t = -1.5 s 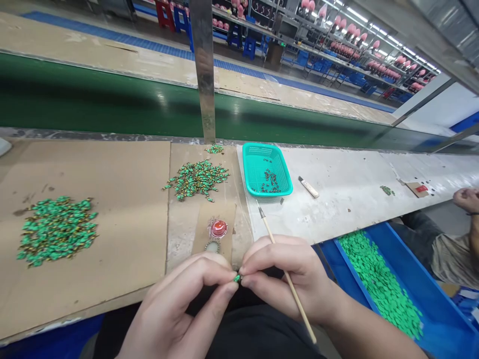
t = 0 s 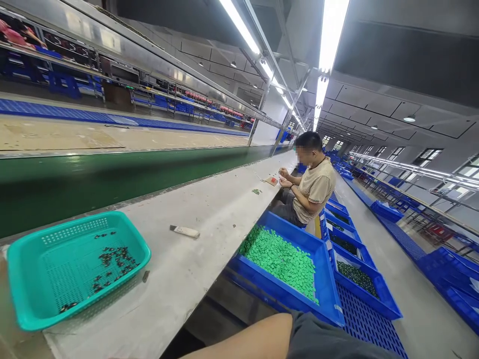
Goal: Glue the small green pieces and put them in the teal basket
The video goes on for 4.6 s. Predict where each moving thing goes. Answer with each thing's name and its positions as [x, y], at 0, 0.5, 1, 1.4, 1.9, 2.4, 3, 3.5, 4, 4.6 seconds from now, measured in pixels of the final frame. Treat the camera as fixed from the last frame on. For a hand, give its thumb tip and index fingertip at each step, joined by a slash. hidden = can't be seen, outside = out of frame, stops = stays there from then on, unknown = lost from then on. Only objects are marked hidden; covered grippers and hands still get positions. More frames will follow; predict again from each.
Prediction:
thin wooden glue applicator: hidden hidden outside [167, 355] [160, 342] [163, 347] [167, 353] outside outside outside

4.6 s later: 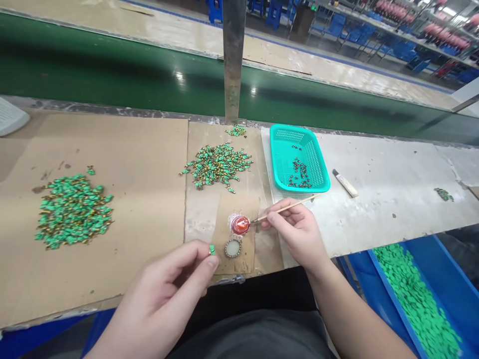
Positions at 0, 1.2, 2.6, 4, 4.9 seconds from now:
thin wooden glue applicator: [284, 209] [301, 252] [320, 270] [333, 271] [330, 270]
small green piece: [212, 249] [225, 289] [227, 316] stops
left hand: [218, 254]/[206, 286] [223, 298]/[207, 321] [221, 327]/[221, 348] [230, 322]/[225, 347] [229, 318]/[224, 344]
right hand: [265, 210]/[269, 215] [274, 270]/[284, 266] [273, 306]/[284, 305] [274, 301]/[289, 311] [270, 300]/[288, 308]

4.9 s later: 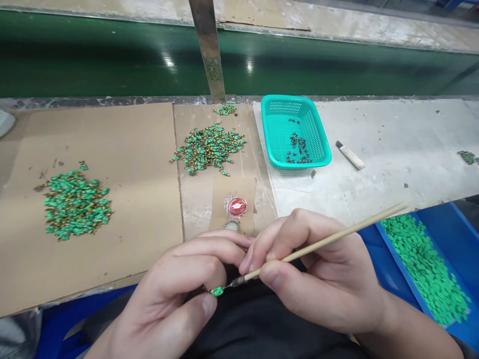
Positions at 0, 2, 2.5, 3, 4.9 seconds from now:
thin wooden glue applicator: [318, 245] [319, 134] [288, 118] [327, 145] [303, 287]
small green piece: [217, 291] hidden hidden [223, 238] [234, 286]
right hand: [255, 277]/[270, 284] [306, 126]/[296, 131] [280, 131]/[282, 118] [288, 145]/[285, 154] [238, 287]/[236, 305]

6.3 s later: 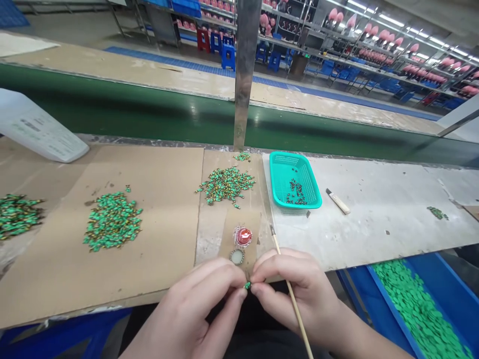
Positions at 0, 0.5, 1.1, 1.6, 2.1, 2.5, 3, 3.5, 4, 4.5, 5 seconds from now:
thin wooden glue applicator: [291, 294] [289, 292] [291, 297] [290, 283] [336, 276] [334, 267] [332, 247] [287, 219] [282, 223] [285, 226] [298, 244]
small green piece: [247, 285] [246, 285] [248, 283] [250, 270] hidden hidden hidden hidden hidden hidden hidden
small green piece: hidden hidden hidden hidden hidden hidden hidden [224, 250] [228, 267] [222, 258] [237, 272]
left hand: [235, 287]/[245, 303] [236, 286]/[240, 309] [236, 284]/[243, 302] [240, 269]/[242, 290] [221, 180]/[215, 173] [136, 187]/[135, 177] [144, 181]/[135, 179] [226, 254]/[225, 258] [226, 265]/[219, 271] [219, 253]/[216, 271] [242, 260]/[235, 281]
right hand: [251, 289]/[252, 301] [250, 289]/[251, 301] [250, 285]/[253, 296] [255, 266]/[253, 274] [306, 248]/[287, 258] [307, 247]/[294, 255] [305, 236]/[288, 233] [272, 218]/[272, 228] [266, 222]/[270, 227] [265, 228]/[271, 231] [272, 255]/[281, 256]

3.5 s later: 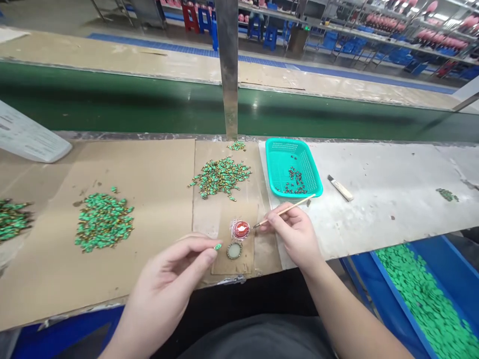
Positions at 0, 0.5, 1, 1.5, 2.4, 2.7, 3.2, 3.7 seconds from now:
thin wooden glue applicator: [284, 210] [279, 214] [283, 218] [294, 240] [304, 254] [308, 252] stops
small green piece: [218, 246] [224, 263] [216, 254] [230, 270] [233, 275] [234, 278] stops
left hand: [220, 250]/[220, 254] [221, 261]/[215, 266] [212, 250]/[211, 267] [234, 257]/[229, 279] [232, 266]/[230, 284] [233, 269]/[232, 285] stops
right hand: [267, 211]/[270, 220] [262, 215]/[268, 220] [261, 221]/[269, 224] [266, 253]/[275, 253] [262, 273]/[269, 274] [265, 271]/[273, 273] [266, 269]/[275, 273] [267, 269]/[277, 275]

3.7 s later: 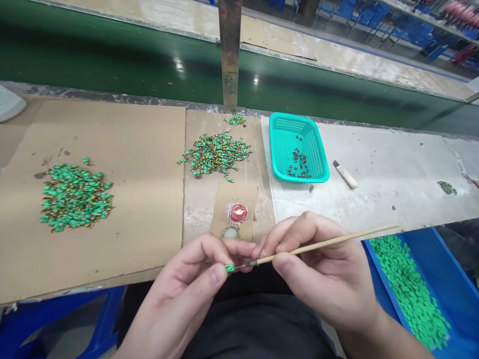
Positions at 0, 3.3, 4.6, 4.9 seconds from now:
thin wooden glue applicator: [322, 244] [314, 252] [327, 281] [320, 298]
small green piece: [230, 268] [248, 257] [246, 265] [256, 276]
tiny dark brown part: hidden hidden [277, 255] [268, 275]
left hand: [226, 259]/[227, 277] [247, 249]/[244, 263] [248, 259]/[241, 273] [261, 267]/[248, 291]
right hand: [269, 261]/[282, 271] [269, 250]/[292, 260] [271, 257]/[273, 266] [262, 275]/[265, 289]

